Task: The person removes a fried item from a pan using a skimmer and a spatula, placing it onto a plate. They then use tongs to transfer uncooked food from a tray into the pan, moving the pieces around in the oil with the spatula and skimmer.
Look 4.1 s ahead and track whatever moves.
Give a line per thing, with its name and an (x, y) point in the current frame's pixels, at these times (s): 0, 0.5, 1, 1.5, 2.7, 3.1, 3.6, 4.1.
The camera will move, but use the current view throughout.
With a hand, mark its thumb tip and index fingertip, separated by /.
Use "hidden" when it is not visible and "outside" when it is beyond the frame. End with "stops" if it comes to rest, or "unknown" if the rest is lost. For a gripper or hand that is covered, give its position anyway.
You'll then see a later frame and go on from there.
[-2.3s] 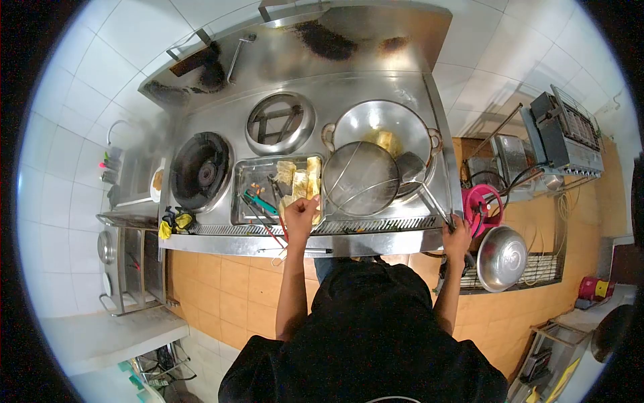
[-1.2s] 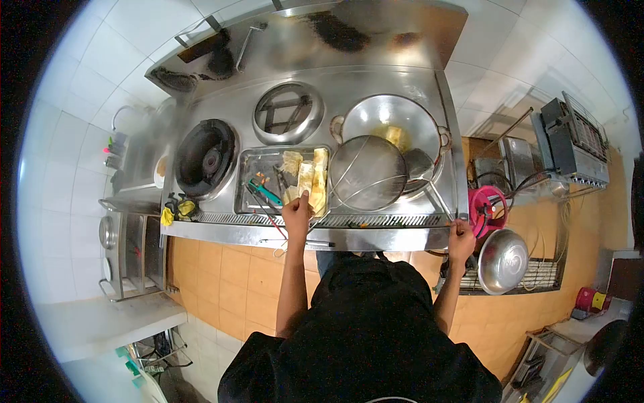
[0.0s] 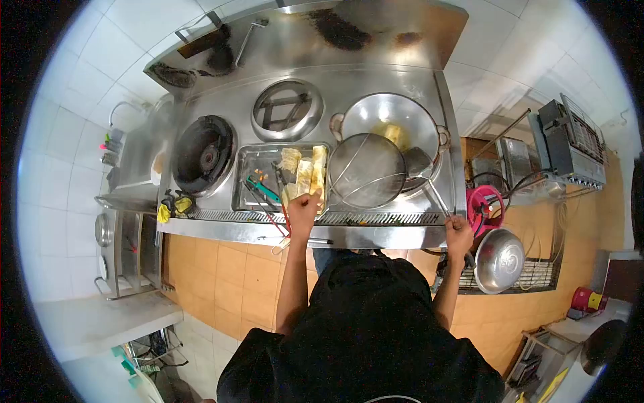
left hand: (318, 190)/(318, 196) (319, 194)/(319, 200) (327, 188)/(327, 196) (341, 176)/(340, 189) (353, 149)/(349, 163) (365, 149)/(360, 162) (364, 158)/(357, 172) (371, 172)/(366, 183)
right hand: (450, 216)/(454, 216) (448, 220)/(451, 222) (453, 225)/(457, 226) (460, 239)/(466, 235) (451, 243)/(467, 233) (445, 244)/(466, 235) (446, 246)/(466, 235) (451, 243)/(466, 235)

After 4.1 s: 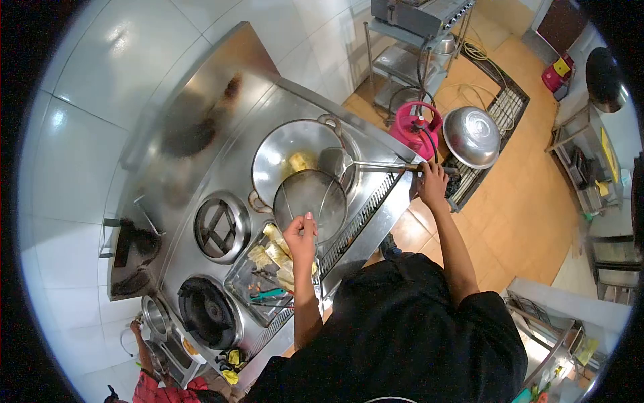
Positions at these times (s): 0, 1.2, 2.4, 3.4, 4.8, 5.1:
round mesh skimmer: (310, 206) (310, 209) (240, 198) (250, 189) stops
long-handled metal spatula: (368, 165) (366, 166) (354, 153) (343, 159) (337, 165) (339, 152)
left hand: (307, 212)/(313, 222) (323, 288)/(307, 285) (299, 273)/(297, 268) (298, 260)/(300, 257) (300, 258)/(303, 255) (303, 256)/(306, 254)
right hand: (421, 179)/(423, 160) (418, 175)/(419, 159) (374, 166)/(382, 160) (371, 184)/(361, 165) (361, 186)/(353, 168) (365, 178)/(357, 162)

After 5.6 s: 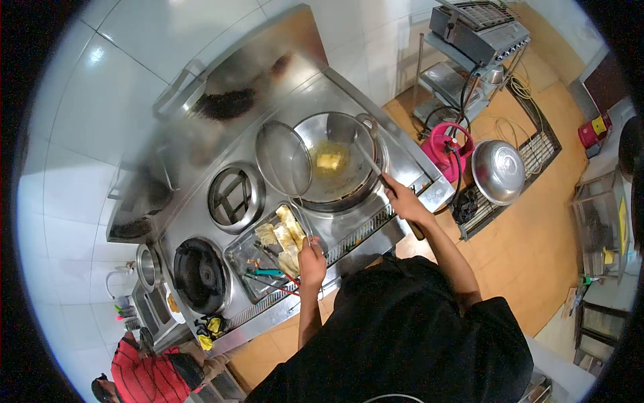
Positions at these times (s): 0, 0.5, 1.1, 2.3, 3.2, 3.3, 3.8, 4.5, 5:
round mesh skimmer: (283, 159) (284, 160) (291, 157) (295, 160) (301, 159) (298, 159) (292, 161) stops
long-handled metal spatula: (375, 166) (370, 164) (368, 151) (367, 162) (367, 167) (368, 161) (367, 150) (364, 168) (365, 164)
left hand: (313, 240)/(316, 238) (316, 238)/(317, 235) (321, 236)/(321, 235) (321, 241)/(321, 239) stops

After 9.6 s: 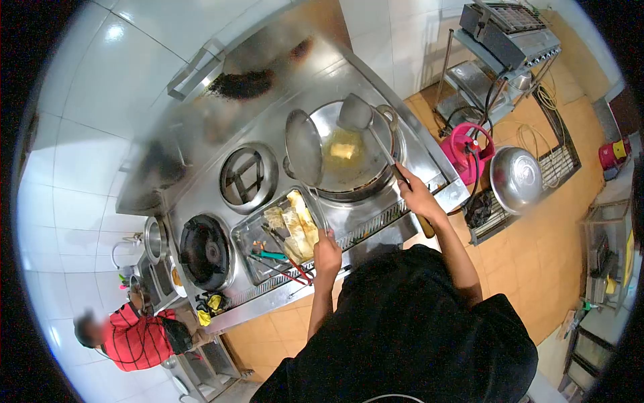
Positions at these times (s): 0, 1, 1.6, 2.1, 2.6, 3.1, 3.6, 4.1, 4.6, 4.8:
round mesh skimmer: (303, 148) (303, 149) (331, 141) (299, 148) (326, 140) (302, 150) (306, 152) (308, 149) (294, 153) (314, 151)
long-handled metal spatula: (384, 149) (377, 159) (391, 145) (368, 164) (385, 148) (385, 161) (380, 146) (389, 152) (371, 145) (388, 144)
golden fried food piece: (342, 151) (349, 149) (359, 144) (332, 157) (356, 144) (343, 149) (343, 151) (348, 146) (338, 154) (347, 148)
right hand: (401, 181)/(398, 163) (396, 186)/(392, 167) (406, 179)/(405, 160) (389, 190)/(384, 172) (401, 179)/(399, 161) (399, 186)/(396, 168) (397, 178)/(395, 160) (405, 182)/(403, 163) (392, 180)/(388, 159) (405, 178)/(403, 159)

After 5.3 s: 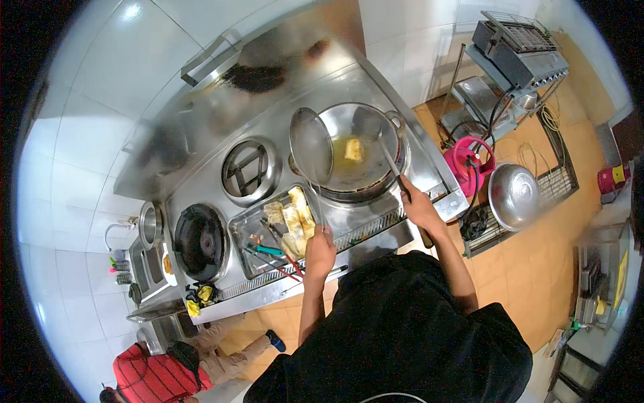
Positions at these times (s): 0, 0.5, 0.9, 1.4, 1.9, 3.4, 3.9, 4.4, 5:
round mesh skimmer: (311, 146) (310, 139) (336, 144) (309, 144) (326, 150) (314, 142) (306, 146) (307, 146) (317, 144)
long-handled metal spatula: (392, 164) (374, 151) (401, 145) (381, 164) (379, 142) (388, 154) (387, 156) (389, 156) (384, 165)
left hand: (327, 229)/(327, 229) (331, 226)/(330, 222) (340, 235)/(342, 230) (326, 223)/(323, 221) (340, 236)/(340, 233) (330, 227)/(331, 224) (326, 227)/(328, 224) (327, 227)/(328, 224) (330, 223)/(331, 219)
right hand: (404, 191)/(403, 174) (392, 184)/(389, 166) (413, 181)/(412, 161) (397, 193)/(396, 175) (395, 178)/(394, 160) (402, 187)/(400, 169) (400, 185)/(397, 169) (403, 187)/(401, 170) (404, 200)/(402, 182)

